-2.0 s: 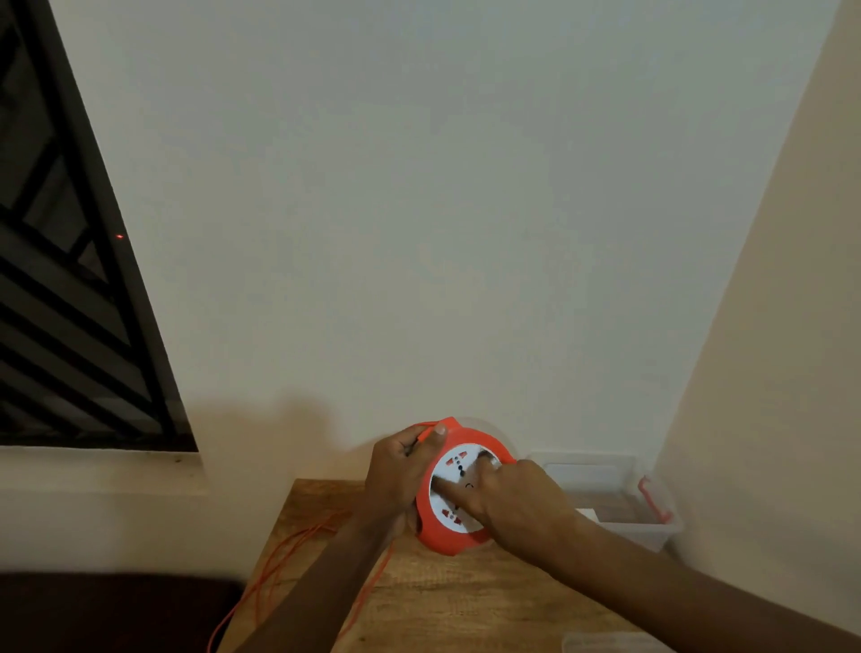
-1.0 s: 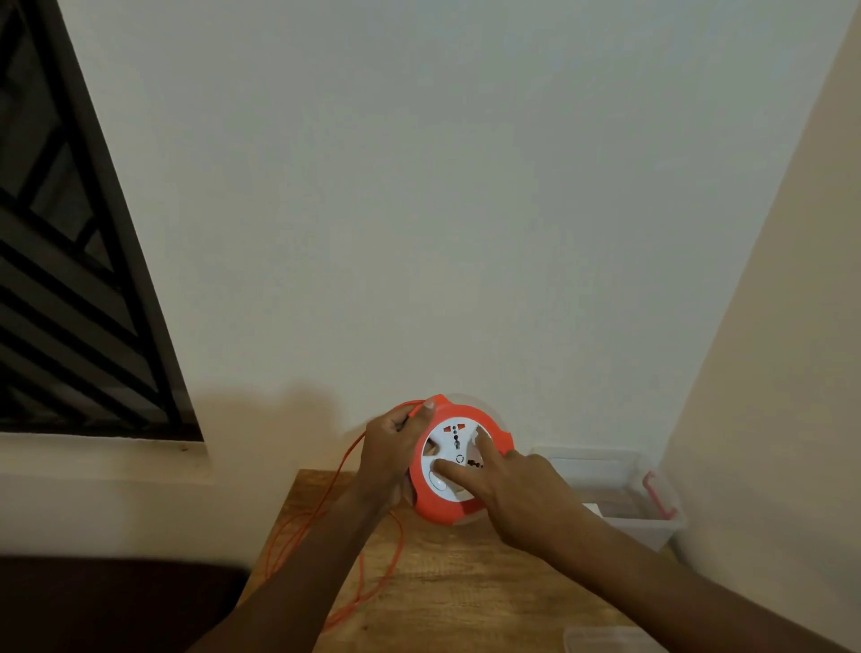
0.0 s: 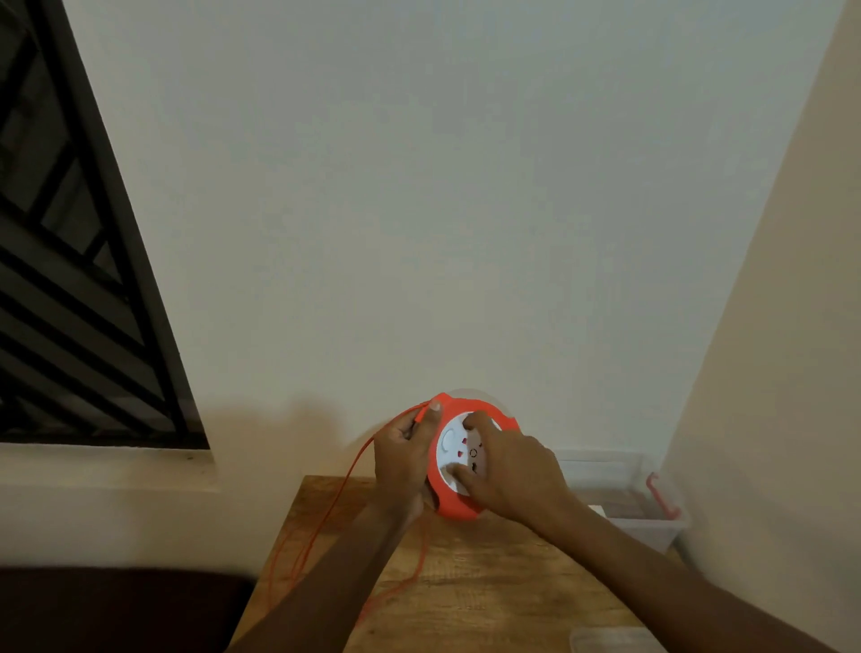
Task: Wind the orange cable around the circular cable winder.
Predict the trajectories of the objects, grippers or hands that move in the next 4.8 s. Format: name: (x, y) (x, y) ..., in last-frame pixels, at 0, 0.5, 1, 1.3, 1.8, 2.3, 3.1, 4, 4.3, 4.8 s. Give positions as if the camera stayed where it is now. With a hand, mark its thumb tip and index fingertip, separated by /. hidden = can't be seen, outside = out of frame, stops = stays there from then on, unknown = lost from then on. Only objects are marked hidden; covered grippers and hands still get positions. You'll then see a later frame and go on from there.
orange and white circular cable winder: (472, 454) (471, 463) (478, 488) (472, 489) (473, 476) (471, 478) (477, 481) (481, 498) (487, 496) (483, 519)
orange cable with plug: (326, 514) (335, 525) (340, 528) (333, 526) (331, 525) (333, 533) (314, 536) (311, 540) (310, 547) (305, 545)
left hand: (434, 406)/(444, 408) (434, 413)/(446, 417) (455, 428)/(462, 429) (445, 433)/(455, 435) (440, 423)/(450, 429) (443, 422)/(453, 431) (454, 421)/(466, 427) (485, 431)/(490, 436) (490, 430)/(497, 438) (497, 443)/(502, 462)
right hand: (447, 462)/(467, 419) (481, 491)/(462, 452) (494, 526)/(471, 510) (491, 508)/(445, 460) (452, 502)/(479, 437) (497, 516)/(466, 488) (509, 525)/(475, 504) (512, 544)/(477, 523) (520, 541)/(477, 519) (503, 531)/(475, 533)

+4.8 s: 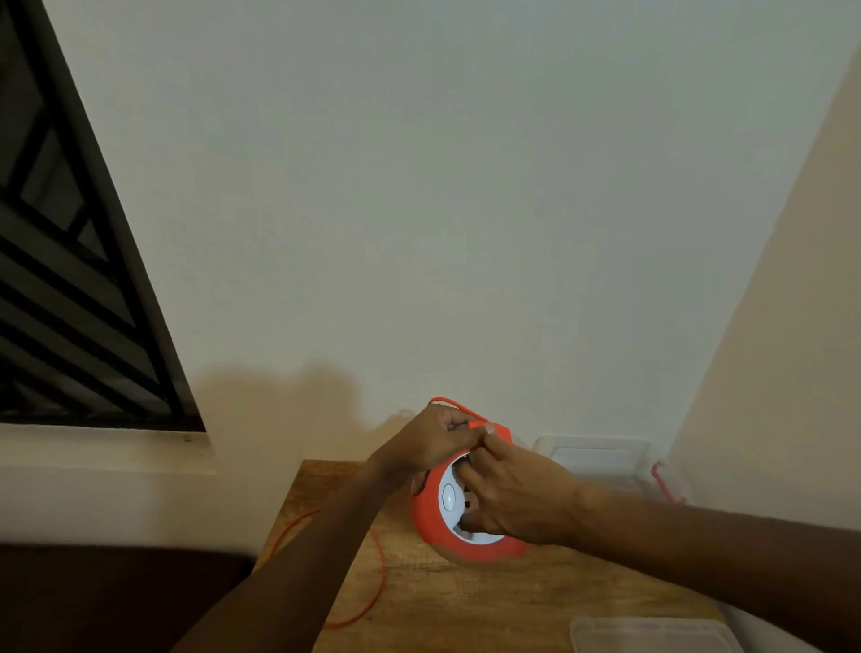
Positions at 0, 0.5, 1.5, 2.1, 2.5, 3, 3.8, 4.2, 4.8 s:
orange and white circular cable winder: (472, 494) (466, 498) (479, 430) (473, 440) (472, 436) (463, 435) (478, 441) (482, 424) (474, 446)
orange cable with plug: (299, 520) (297, 524) (285, 468) (307, 452) (321, 507) (354, 449) (365, 450) (370, 421) (378, 420)
left hand: (487, 422)/(492, 440) (486, 428)/(485, 440) (441, 383)/(448, 391) (450, 384)/(454, 387) (453, 384)/(460, 391) (435, 381)/(445, 387) (465, 382)/(467, 376) (448, 371)/(457, 379) (460, 385)/(462, 385)
right hand: (492, 506)/(464, 508) (498, 504)/(470, 507) (464, 438)/(484, 400) (485, 470)/(449, 421) (476, 429)/(480, 406) (492, 475)/(477, 447) (476, 476)/(470, 421) (468, 435)/(472, 433) (492, 497)/(458, 457)

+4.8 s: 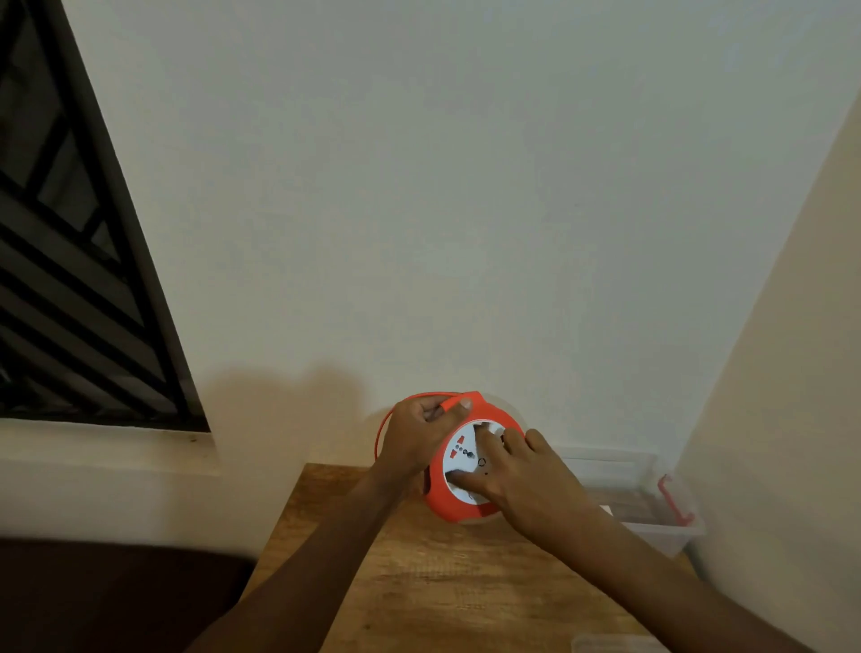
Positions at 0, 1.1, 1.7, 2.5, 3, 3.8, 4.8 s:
orange cable with plug: (381, 428) (425, 400) (433, 399) (421, 398) (394, 547) (414, 528) (369, 429)
left hand: (464, 395)/(466, 396) (447, 401)/(455, 403) (464, 406)/(465, 399) (461, 400)/(468, 401) (444, 401)/(448, 400) (456, 412)/(467, 411) (446, 400)/(451, 403)
right hand: (494, 510)/(460, 468) (483, 502)/(457, 476) (498, 527)/(469, 481) (483, 442)/(491, 416) (471, 482)/(473, 443) (488, 511)/(458, 497) (451, 454)/(464, 400)

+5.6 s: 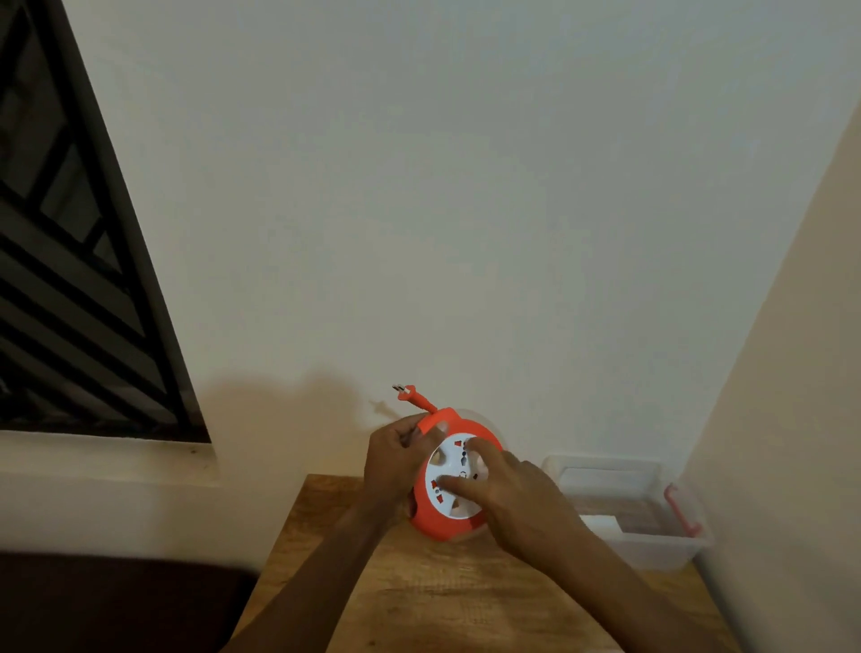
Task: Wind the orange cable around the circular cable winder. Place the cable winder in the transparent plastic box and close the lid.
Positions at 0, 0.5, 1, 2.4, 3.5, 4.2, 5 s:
orange and white circular cable winder: (461, 474) (443, 486) (455, 495) (348, 537) (348, 544) stops
orange cable with plug: (418, 400) (408, 407) (436, 408) (306, 502) (306, 514) stops
transparent plastic box with red latches: (628, 512) (628, 512) (628, 512) (628, 512) (628, 512) (609, 509) (573, 517)
left hand: (440, 420)/(444, 419) (429, 431)/(433, 426) (451, 436)/(451, 425) (325, 534)/(323, 510) (467, 535)/(467, 503) (584, 506)/(558, 499) (527, 528)/(516, 518)
right hand: (464, 517)/(445, 474) (464, 557)/(436, 516) (464, 559)/(446, 516) (376, 550)/(379, 533) (529, 610)/(560, 589) outside outside

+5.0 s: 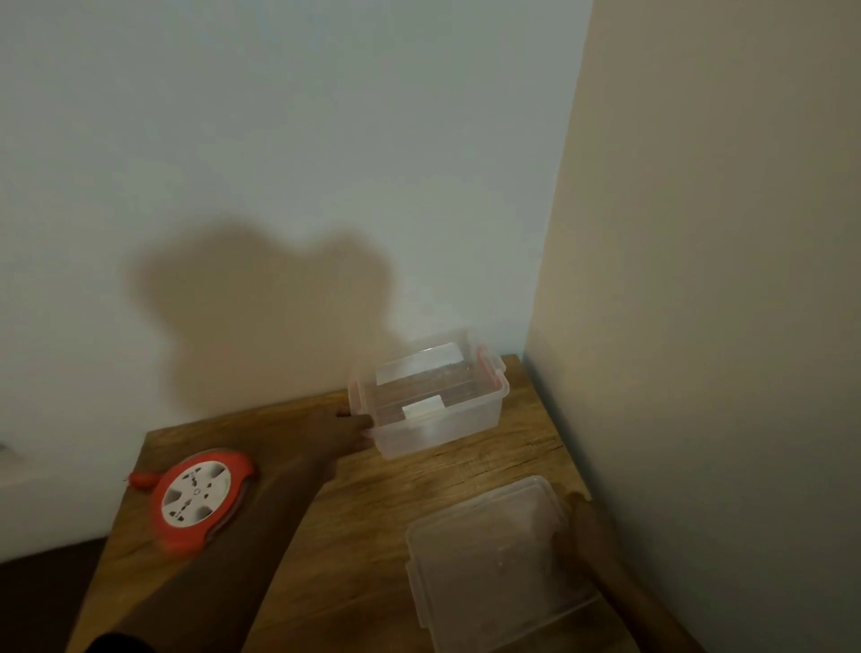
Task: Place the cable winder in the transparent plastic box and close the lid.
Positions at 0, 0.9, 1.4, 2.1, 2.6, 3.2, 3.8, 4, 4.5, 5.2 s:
orange and white circular cable winder: (199, 497) (199, 497) (199, 497) (199, 497) (199, 497) (186, 508) (206, 416) (285, 396) (357, 434) (355, 457)
transparent plastic box with red latches: (429, 396) (343, 436) (342, 453) stops
transparent plastic lid: (498, 563) (359, 565) (365, 591) (362, 581) (356, 588) stops
left hand: (374, 425)/(365, 417) (270, 484)/(267, 471) (272, 494)/(269, 478) (228, 476)/(240, 480) (158, 452)/(157, 451) (177, 481)/(166, 506) (191, 417)/(178, 396) (268, 401)/(247, 371) (343, 453)/(324, 423) (343, 477)/(331, 447)
right hand: (553, 525)/(560, 507) (437, 536)/(431, 530) (440, 567)/(431, 557) (429, 540)/(426, 525) (190, 593)/(195, 567) (184, 531)/(216, 513) (211, 430)/(255, 400) (298, 409)/(336, 383) (375, 433)/(397, 416) (374, 464)/(396, 431)

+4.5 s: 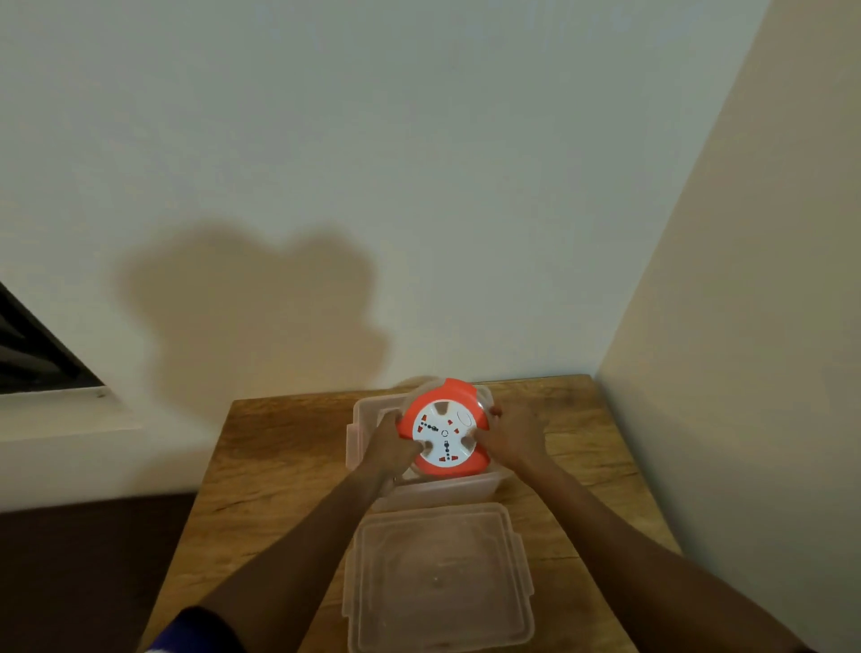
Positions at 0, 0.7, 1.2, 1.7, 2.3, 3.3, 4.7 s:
orange and white circular cable winder: (445, 431) (438, 452) stops
transparent plastic lid: (437, 579) (437, 579) (437, 579) (460, 582) (455, 439) (431, 435) (432, 441)
left hand: (430, 447)/(410, 416) (427, 471)/(412, 440) (342, 532)/(344, 540) (367, 569)/(368, 558) (360, 421)/(378, 415) (357, 455)/(354, 433) (357, 465)/(347, 442)
right hand: (466, 432)/(485, 419) (456, 462)/(477, 433) (531, 520)/(536, 520) (540, 553)/(534, 563) (550, 409)/(537, 411) (497, 443)/(505, 420) (500, 455)/(508, 446)

